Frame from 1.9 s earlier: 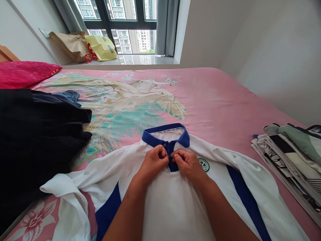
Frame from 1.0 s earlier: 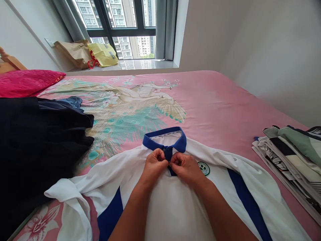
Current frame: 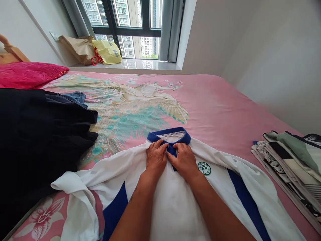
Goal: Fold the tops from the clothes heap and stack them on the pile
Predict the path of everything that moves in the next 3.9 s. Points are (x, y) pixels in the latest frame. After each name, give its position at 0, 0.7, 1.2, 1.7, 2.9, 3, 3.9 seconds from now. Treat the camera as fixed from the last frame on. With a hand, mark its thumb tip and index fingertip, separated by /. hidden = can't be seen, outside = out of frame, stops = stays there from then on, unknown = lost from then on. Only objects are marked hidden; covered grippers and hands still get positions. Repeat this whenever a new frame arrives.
white and blue long-sleeved polo shirt: (175, 201) (178, 239) outside (179, 234) (173, 216) (174, 216) (178, 221)
left hand: (165, 150)/(169, 144) (169, 167)/(171, 168) outside (172, 185)/(171, 189) (170, 182)/(172, 186) (171, 183)/(173, 187) (170, 185)/(170, 187)
right hand: (170, 152)/(173, 148) (184, 164)/(183, 162) outside (176, 185)/(174, 180) (178, 178)/(174, 181) (176, 179)/(175, 183) (178, 185)/(178, 186)

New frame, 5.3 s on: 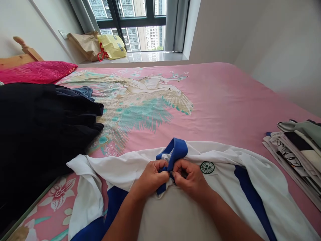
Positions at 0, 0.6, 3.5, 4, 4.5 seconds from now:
white and blue long-sleeved polo shirt: (173, 208) (178, 215) hidden outside outside
left hand: (169, 175)/(170, 175) (175, 182)/(177, 174) unknown
right hand: (174, 173)/(177, 176) (202, 153)/(196, 150) unknown

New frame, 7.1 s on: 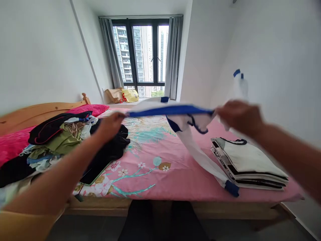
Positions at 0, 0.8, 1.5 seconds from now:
white and blue long-sleeved polo shirt: (181, 117) (167, 164) (169, 161)
left hand: (124, 118)/(125, 115) (129, 205)/(133, 202) (117, 183)/(118, 179)
right hand: (214, 127)/(211, 126) (200, 189)/(194, 185) (212, 189)/(205, 184)

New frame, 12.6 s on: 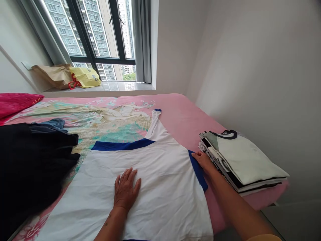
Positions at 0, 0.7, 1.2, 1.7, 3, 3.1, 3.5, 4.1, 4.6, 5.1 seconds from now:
white and blue long-sleeved polo shirt: (141, 186) (141, 187) (141, 188) (141, 188) (144, 203) (144, 203) (140, 210) (137, 214) (139, 221) (138, 204)
left hand: (137, 179)/(136, 170) (138, 179)/(136, 170) (147, 184)/(143, 172) outside/(68, 224) outside outside outside outside outside outside/(94, 235)
right hand: (191, 153)/(193, 157) (191, 166)/(192, 167) (186, 174)/(188, 162) (182, 198)/(183, 181) outside outside outside outside outside (225, 230)/(228, 233)

